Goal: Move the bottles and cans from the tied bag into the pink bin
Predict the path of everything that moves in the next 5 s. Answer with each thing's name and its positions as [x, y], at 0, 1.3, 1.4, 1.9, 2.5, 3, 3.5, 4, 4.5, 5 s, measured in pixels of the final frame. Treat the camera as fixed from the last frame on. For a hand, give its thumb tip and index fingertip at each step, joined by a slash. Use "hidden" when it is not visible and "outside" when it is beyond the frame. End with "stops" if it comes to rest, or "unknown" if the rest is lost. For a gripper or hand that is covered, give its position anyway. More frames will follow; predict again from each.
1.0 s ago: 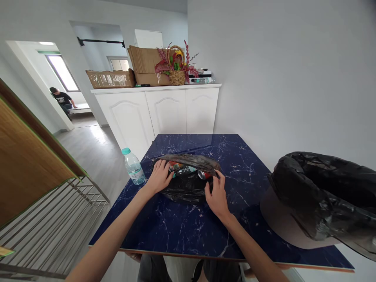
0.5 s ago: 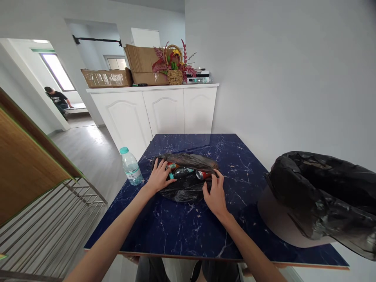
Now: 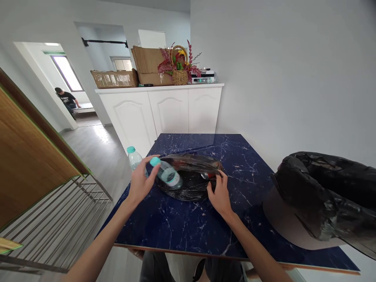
clear bottle with teal cap: [167, 173] [126, 181] stops
orange soda can: [209, 176] [209, 176] [209, 176] [209, 170] [147, 190] [117, 207] stops
orange soda can: [180, 164] [180, 164] [180, 164] [180, 164] [180, 164] [180, 164] [180, 164] [180, 164] [181, 167] [151, 185]
black plastic bag: [190, 179] [188, 175] [188, 174] [184, 172] [190, 177] [188, 178] [189, 178] stops
left hand: [159, 165]/[158, 158] [189, 186]/[194, 182] [198, 182]/[201, 176] [211, 175]/[207, 166] [141, 199]/[149, 193] [130, 211]/[114, 206] [144, 210]/[141, 205] [187, 173]/[186, 163] [181, 173]/[178, 163] [160, 195]/[157, 186]
right hand: [209, 182]/[210, 173] [210, 182]/[211, 174] [211, 181]/[212, 172] [212, 180]/[215, 169] [212, 180]/[216, 171] [212, 181]/[215, 172] [212, 181]/[215, 171] [213, 180]/[215, 170] [213, 180]/[216, 169] [219, 181]/[224, 172]

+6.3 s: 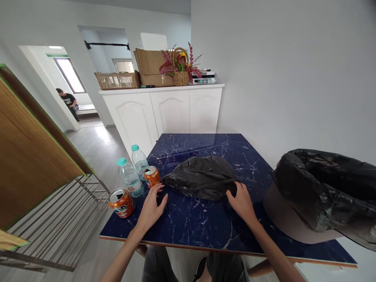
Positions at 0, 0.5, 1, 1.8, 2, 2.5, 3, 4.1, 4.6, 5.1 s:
black plastic bag: [200, 177] [209, 188] [205, 201] [198, 208] [198, 209] [199, 208] [203, 207] [200, 204] [199, 200] [197, 198]
left hand: [166, 195]/[165, 186] [179, 198]/[179, 184] [173, 196]/[180, 193] [196, 193]/[201, 181] [204, 184]/[203, 172] [214, 188]/[217, 177] [208, 237]/[217, 214] [184, 181]/[184, 168] [211, 203]/[211, 185] [183, 193]/[185, 182]
right hand: [228, 188]/[232, 181] [231, 237]/[225, 227] [228, 206]/[225, 197] [218, 211]/[215, 196] [211, 210]/[211, 193] [218, 210]/[220, 194] [221, 210]/[222, 194] [229, 201]/[225, 201] [221, 200]/[217, 187] [217, 207]/[214, 192]

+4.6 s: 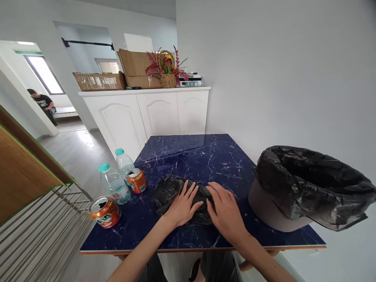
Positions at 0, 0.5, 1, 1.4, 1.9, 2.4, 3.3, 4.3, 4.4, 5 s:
black plastic bag: [188, 202] [187, 201] [195, 202] [200, 204] [216, 209] [221, 209] [219, 215] [213, 213] stops
left hand: [200, 205]/[200, 186] [172, 196]/[174, 185] [156, 207]/[156, 195] [144, 210]/[144, 203] [206, 217]/[208, 194] [228, 216]/[231, 195] [205, 235]/[211, 215] [211, 216]/[219, 200] [215, 225]/[219, 203] [190, 219]/[194, 198]
right hand: [209, 201]/[206, 188] [206, 208]/[203, 193] [175, 229]/[172, 216] [168, 211]/[168, 218] [240, 222]/[234, 227] [224, 226]/[231, 202] [237, 245]/[225, 233] [207, 224]/[208, 206] [208, 224]/[208, 205] [204, 244]/[203, 223]

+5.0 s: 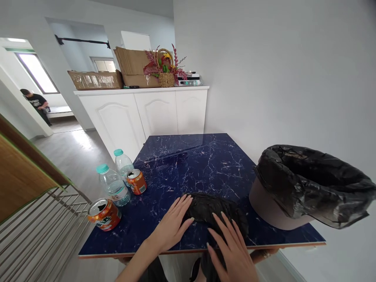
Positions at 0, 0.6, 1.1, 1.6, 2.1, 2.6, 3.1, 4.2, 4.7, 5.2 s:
black plastic bag: [214, 215] [216, 179] [234, 166] [236, 168] [243, 167] stops
pink bin: [281, 204] [281, 204] [281, 204] [281, 204] [281, 204] [280, 205] [275, 203] [204, 194] [187, 199] [187, 200]
black bin liner: [311, 180] [311, 180] [311, 180] [311, 180] [311, 180] [307, 179] [300, 177] [210, 168] [190, 170] [191, 171]
left hand: [191, 220]/[195, 199] [179, 213]/[179, 195] [178, 212]/[180, 198] [179, 213]/[182, 203] [180, 213]/[182, 204] [180, 214]/[182, 205] [180, 214]/[182, 205] [180, 214]/[181, 204] [166, 203]/[166, 196] [157, 204]/[156, 196]
right hand: [207, 245]/[205, 223] [210, 191]/[215, 183] [230, 175]/[237, 171] [219, 172]/[227, 169] [265, 192]/[262, 173] [304, 197]/[311, 190] [301, 194]/[313, 191] [216, 181]/[223, 183] [200, 187]/[200, 177] [232, 201]/[230, 199]

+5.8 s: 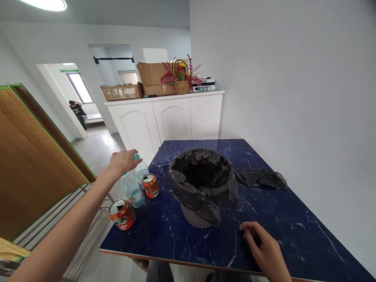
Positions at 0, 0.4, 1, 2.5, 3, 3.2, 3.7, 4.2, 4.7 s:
clear bottle with teal cap: [142, 169] [142, 148] [191, 166] hidden hidden hidden hidden hidden hidden
clear bottle with teal cap: [132, 189] [132, 189] [132, 189] [132, 189] [123, 138] [173, 146] [206, 186] hidden hidden
orange soda can: [151, 186] [151, 186] [151, 186] [151, 186] [151, 186] [151, 186] [151, 186] [152, 186] [150, 145]
left hand: [141, 159]/[137, 155] [139, 142]/[135, 135] [185, 161]/[186, 147] [127, 172]/[124, 167] [110, 143]/[104, 131] [157, 143]/[151, 127] [212, 179]/[215, 180] [157, 172]/[155, 164] [150, 153]/[142, 140]

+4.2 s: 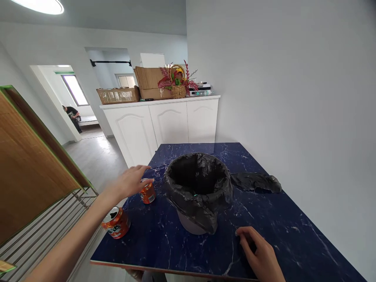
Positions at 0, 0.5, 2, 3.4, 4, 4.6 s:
orange soda can: [116, 223] [116, 223] [120, 215] [205, 183] [205, 183] hidden
orange soda can: [147, 192] [147, 150] [201, 184] hidden hidden hidden
black bin liner: [199, 186] [199, 186] [199, 186] [199, 186] [197, 187] [194, 163]
left hand: [153, 177]/[151, 169] [147, 158]/[139, 145] [122, 215]/[125, 198] [164, 179]/[166, 196] [166, 169]/[162, 171] [134, 156]/[111, 153]
right hand: [240, 235]/[237, 236] [239, 235]/[237, 236] [240, 235]/[237, 236] [237, 232]/[235, 234] [235, 173]/[249, 186] [275, 168]/[295, 180]

